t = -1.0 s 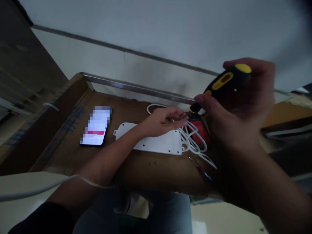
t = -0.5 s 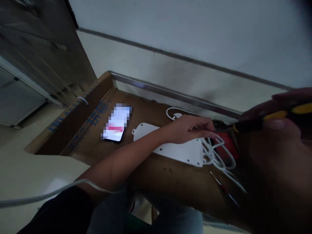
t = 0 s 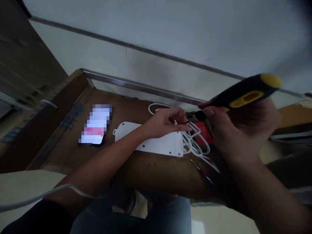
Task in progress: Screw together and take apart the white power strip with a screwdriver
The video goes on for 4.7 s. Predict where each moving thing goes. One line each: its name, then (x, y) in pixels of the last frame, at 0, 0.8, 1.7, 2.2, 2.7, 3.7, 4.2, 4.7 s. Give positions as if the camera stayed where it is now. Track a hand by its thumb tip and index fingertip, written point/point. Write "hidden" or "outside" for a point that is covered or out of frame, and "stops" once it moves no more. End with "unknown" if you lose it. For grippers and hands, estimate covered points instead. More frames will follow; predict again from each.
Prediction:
black and yellow screwdriver: (217, 107) (223, 108) (221, 109) (211, 124) (202, 138) (216, 124) (206, 115) (236, 100)
small dark screw: (156, 164) (156, 164) (156, 164) (156, 164) (156, 164) (158, 155) (152, 141) (168, 123)
left hand: (194, 130)/(183, 124) (170, 158)/(175, 130) (171, 159)/(175, 132) (163, 160)/(171, 131) (168, 153)/(175, 132) (168, 133)/(169, 129) (163, 118)/(162, 124) (165, 127)/(161, 128)
right hand: (200, 109)/(217, 103) (218, 109)/(258, 82) (221, 104)/(279, 71) unknown

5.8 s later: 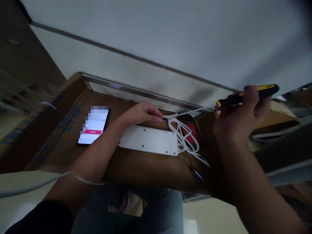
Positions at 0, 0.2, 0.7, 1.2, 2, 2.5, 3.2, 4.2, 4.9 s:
black and yellow screwdriver: (222, 103) (222, 103) (222, 101) (216, 101) (192, 111) (190, 112) (191, 114) (159, 103) (161, 104)
small dark screw: (164, 118) (163, 117) (164, 111) (164, 107) (146, 130) (146, 130) (145, 130) hidden hidden
left hand: (163, 122)/(164, 119) (164, 119)/(164, 117) (163, 114)/(163, 110) (164, 110)/(163, 103) (156, 98)/(156, 105) (158, 101)/(157, 107) (167, 127)/(166, 125) (155, 114)/(158, 122) (156, 122)/(158, 118)
right hand: (252, 89)/(250, 93) (253, 89)/(251, 93) (254, 87)/(251, 93) (242, 85)/(237, 94) (206, 96)/(209, 102) (206, 98)/(208, 103) (202, 106)/(208, 93) (157, 92)/(164, 69) (158, 109)/(162, 85)

